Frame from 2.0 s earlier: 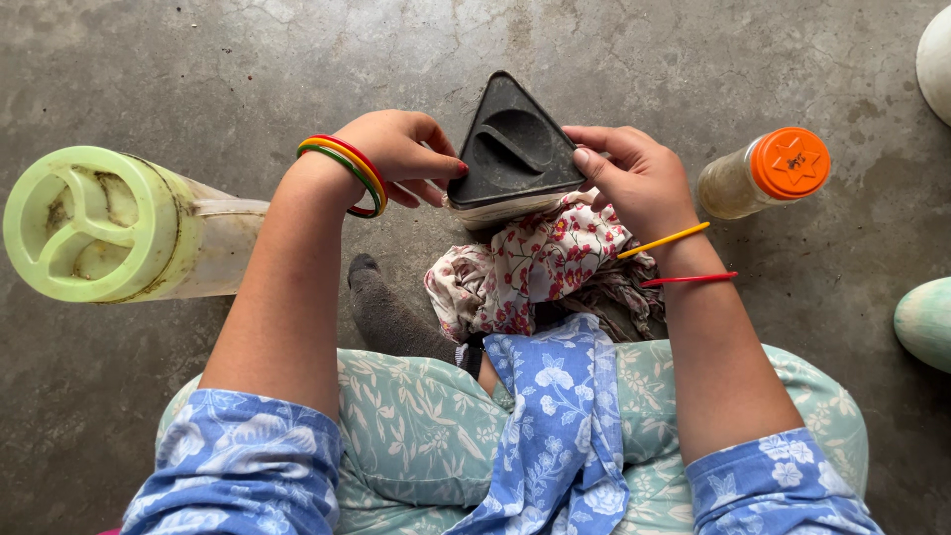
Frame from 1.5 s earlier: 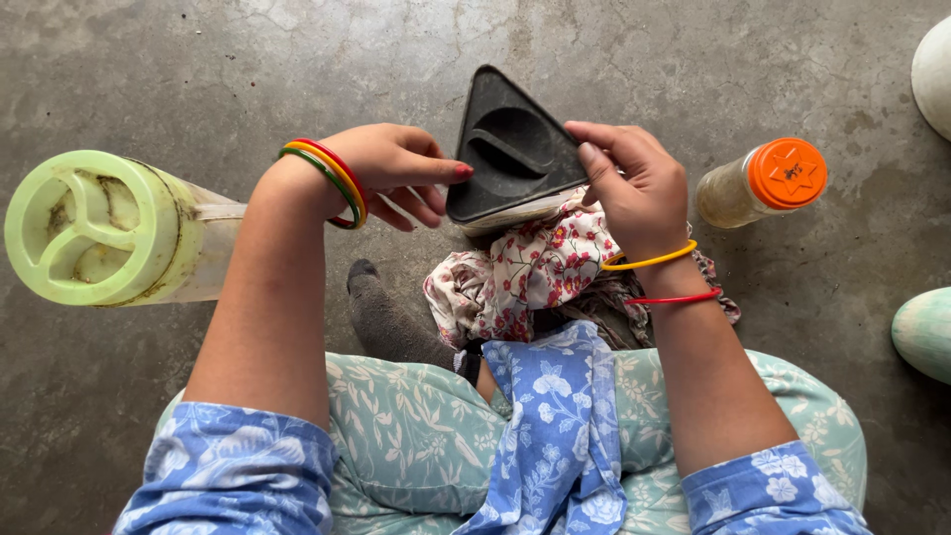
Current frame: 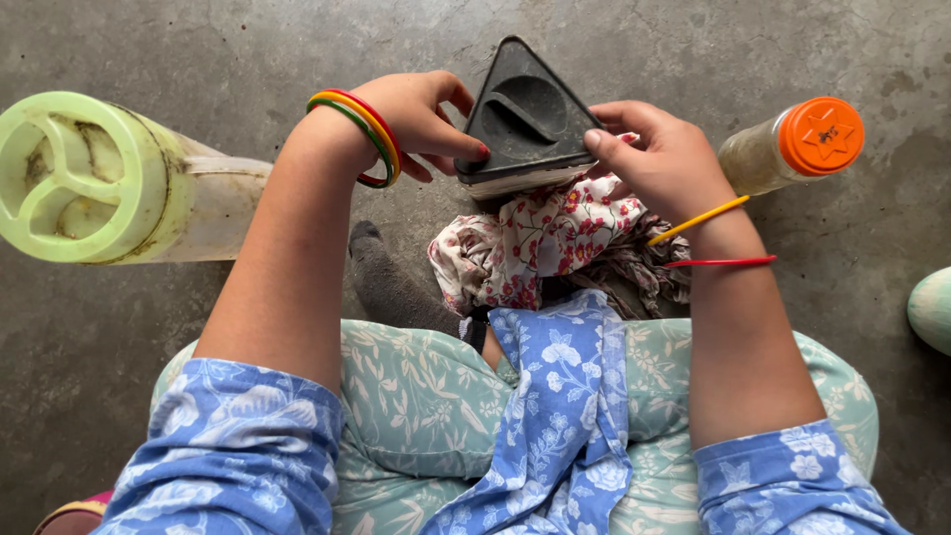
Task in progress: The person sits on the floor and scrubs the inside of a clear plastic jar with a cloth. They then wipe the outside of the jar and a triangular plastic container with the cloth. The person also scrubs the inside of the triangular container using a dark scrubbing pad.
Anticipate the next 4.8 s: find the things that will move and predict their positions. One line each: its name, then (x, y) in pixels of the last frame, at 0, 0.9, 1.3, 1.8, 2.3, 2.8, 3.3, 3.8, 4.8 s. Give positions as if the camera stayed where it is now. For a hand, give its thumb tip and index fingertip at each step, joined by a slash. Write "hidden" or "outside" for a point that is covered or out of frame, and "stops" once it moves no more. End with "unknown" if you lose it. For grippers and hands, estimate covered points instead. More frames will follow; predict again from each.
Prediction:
triangular plastic container with black lid: (525, 122) (533, 114) (531, 118) (522, 120) (512, 119) (511, 117) (514, 119) (537, 98) (560, 143)
white and red floral cloth: (550, 245) (550, 245) (550, 245) (550, 245) (550, 245) (550, 245) (550, 245) (550, 245) (564, 221)
left hand: (480, 157)/(465, 114) (480, 149)/(473, 110) (472, 159)/(469, 107) (459, 145)/(455, 135) (446, 135)/(449, 131) (443, 142)/(450, 123) (486, 103)/(475, 72) (482, 74)/(471, 21) (560, 165)/(571, 66)
right hand: (593, 139)/(589, 116) (605, 131)/(592, 95) (605, 146)/(592, 113) (594, 123)/(583, 111) (582, 129)/(574, 113) (585, 123)/(572, 108) (585, 125)/(578, 117) (617, 102)/(610, 70) (646, 113)/(659, 90)

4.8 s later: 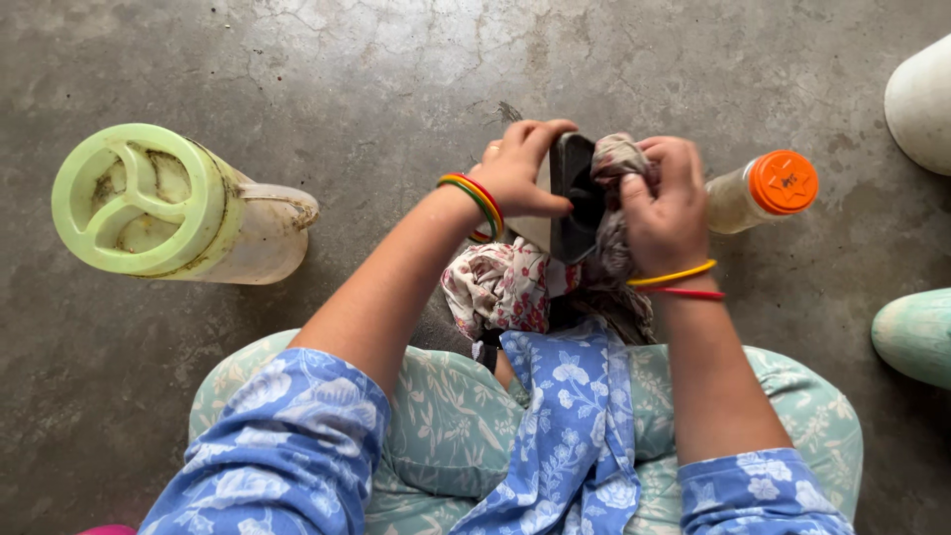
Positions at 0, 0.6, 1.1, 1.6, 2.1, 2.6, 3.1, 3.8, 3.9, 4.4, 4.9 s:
triangular plastic container with black lid: (557, 196) (540, 199) (565, 194) (560, 169) (520, 148) (533, 140) (525, 139) (543, 138) (543, 131) (587, 142) (587, 142)
white and red floral cloth: (565, 265) (544, 275) (584, 252) (566, 268) (557, 251) (569, 243) stops
dark scrubbing pad: hidden hidden hidden hidden hidden hidden (690, 160) (549, 172) (596, 146) outside hidden
teal plastic mug: (915, 336) (915, 336) (915, 336) (915, 336) (915, 336) (915, 336) (915, 336) (915, 336) (915, 336) (915, 336) outside
left hand: (557, 216)/(566, 132) (561, 217)/(556, 119) (555, 210)/(553, 119) (548, 177)/(532, 83) (525, 166)/(471, 79) (523, 175)/(481, 105) (525, 195)/(500, 88) (541, 214)/(544, 92) (555, 198)/(534, 73) (707, 236)/(726, 155) (708, 243)/(728, 184)
right hand: (633, 174)/(643, 156) (566, 187)/(555, 157) (631, 171)/(618, 145) (643, 168)/(632, 141) (573, 257)/(574, 243) (554, 262)/(541, 242) (667, 168)/(708, 120) (547, 189)/(537, 159) (584, 166)/(583, 124) outside (893, 297)/(894, 279)

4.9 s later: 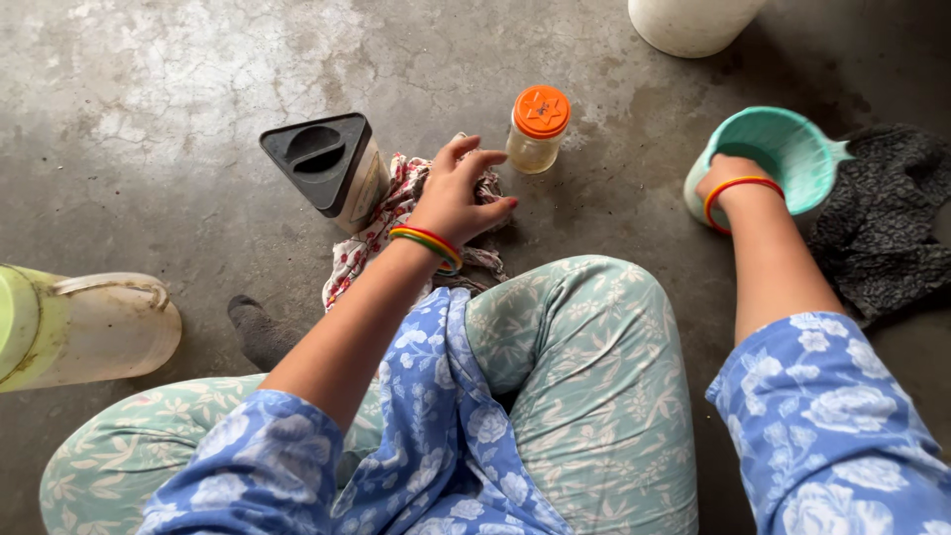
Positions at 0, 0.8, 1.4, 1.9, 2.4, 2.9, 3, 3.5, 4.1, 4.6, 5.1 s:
triangular plastic container with black lid: (330, 168) (342, 182) (327, 174) (338, 168) (336, 169) (353, 181) (348, 180) (368, 207) (372, 213) (362, 227) (352, 224)
dark scrubbing pad: hidden hidden (526, 196) (531, 163) (525, 150) (547, 165) (543, 133) (375, 173) (382, 179) (363, 201) (353, 230)
teal plastic mug: (765, 166) (531, 184) (482, 187) stops
left hand: (511, 204)/(500, 154) (384, 203)/(355, 157) (393, 195)/(372, 154) (395, 192)/(377, 156) (393, 191)/(375, 157) (366, 191)/(310, 146) (362, 189)/(302, 138) (417, 222)/(377, 152) (402, 232)/(365, 169) (410, 244)/(368, 175) (411, 243)/(340, 171)
right hand: (714, 186)/(714, 172) (496, 218)/(515, 207) (529, 219)/(541, 194) (517, 181)/(529, 153) (507, 148)/(528, 157) (530, 178)/(550, 146) (524, 149)/(547, 115) (384, 184)/(364, 151) (385, 185)/(381, 164) (367, 213)/(350, 189) (360, 229)/(340, 207)

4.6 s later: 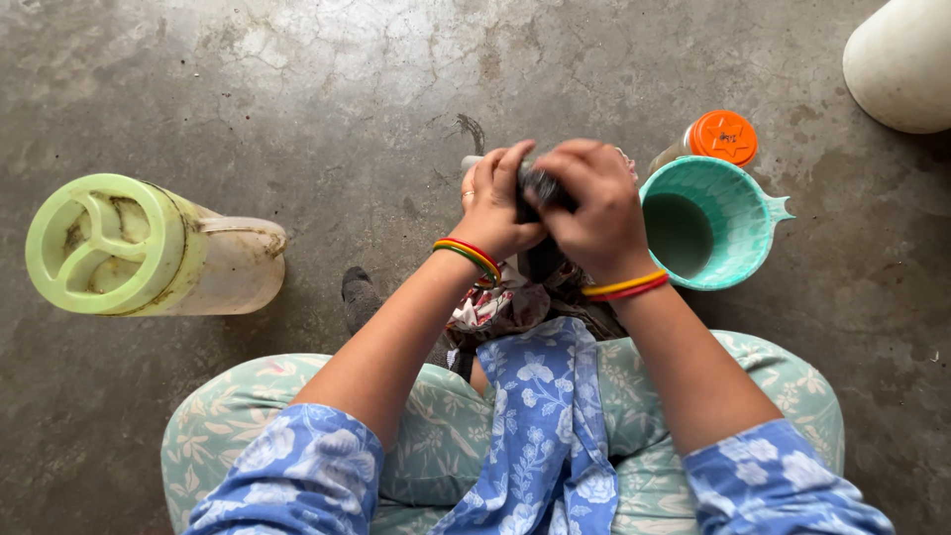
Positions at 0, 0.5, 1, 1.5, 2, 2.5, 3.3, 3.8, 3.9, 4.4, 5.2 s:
triangular plastic container with black lid: (523, 211) (520, 208) (518, 218) (536, 221) (518, 196) (482, 174) (476, 170) (475, 168) (481, 171) (477, 172) (520, 176)
dark scrubbing pad: (541, 187) (523, 216) (524, 199) (571, 151) (549, 164) (515, 205) (518, 221) (515, 216) (549, 206) (547, 202) (513, 188)
left hand: (541, 231)/(527, 147) (548, 233)/(499, 134) (540, 239)/(516, 156) (546, 275)/(553, 189) (530, 238)/(511, 154) (516, 236)/(496, 167) (517, 237)/(498, 170) (516, 227)/(499, 164) (514, 243)/(497, 171) (513, 244)/(493, 170) (496, 243)/(480, 154)
right hand: (538, 200)/(535, 171) (527, 216)/(520, 189) (528, 199)/(528, 177) (548, 170)/(561, 142) (547, 177)/(547, 149) (515, 215)/(517, 195) (524, 228)/(519, 214) (520, 223)/(518, 210) (534, 204)/(537, 192) (528, 199)/(537, 190) (517, 194)/(518, 177)

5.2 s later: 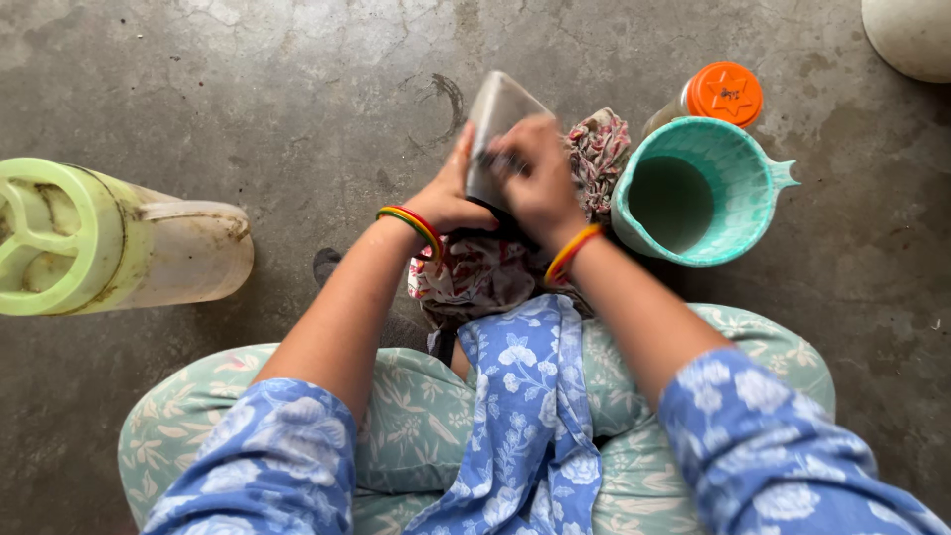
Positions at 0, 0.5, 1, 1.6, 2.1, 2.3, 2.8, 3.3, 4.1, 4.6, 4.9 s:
triangular plastic container with black lid: (510, 146) (515, 159) (510, 156) (512, 146) (510, 154) (506, 137) (501, 114) (498, 130) (470, 146) (485, 151) (484, 169)
dark scrubbing pad: (502, 160) (541, 106) (556, 133) (473, 173) (524, 119) (534, 134) (568, 110) (579, 85) (524, 122) (513, 126) (497, 162)
left hand: (487, 220)/(466, 123) (501, 232)/(482, 136) (502, 228)/(478, 130) (506, 224)/(493, 134) (503, 228)/(481, 133) (491, 201)/(456, 110) (471, 123)/(491, 144) (479, 125)/(436, 62) (478, 113)/(456, 77) (445, 109)/(441, 107) (438, 113)/(435, 109)
right hand: (507, 166)/(506, 148) (532, 106)/(537, 94) (541, 128)/(553, 115) (483, 182)/(487, 167) (520, 121)/(530, 109) (528, 138)/(538, 122) (558, 113)/(566, 82) (566, 87)/(578, 59) (509, 123)/(512, 104) (499, 130)/(499, 109) (486, 168)/(481, 151)

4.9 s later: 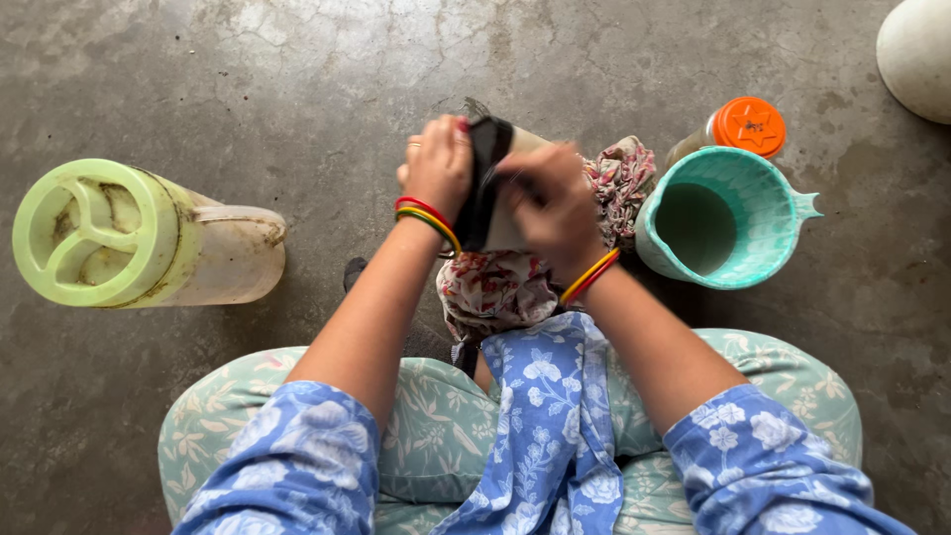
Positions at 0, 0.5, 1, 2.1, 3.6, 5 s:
triangular plastic container with black lid: (502, 187) (509, 199) (511, 205) (507, 171) (519, 186) (506, 175)
dark scrubbing pad: (520, 181) (493, 170) (504, 190) (520, 215) hidden (549, 164)
left hand: (463, 132)/(459, 128) (461, 144)/(461, 147) (455, 138)/(456, 139) (433, 127)/(437, 136) (444, 126)/(446, 135) (502, 130)/(475, 75)
right hand: (509, 186)/(505, 170) (490, 175)/(488, 163) (488, 189)/(485, 178) (501, 223)/(495, 210) (467, 250)/(466, 246) (532, 164)/(533, 154)

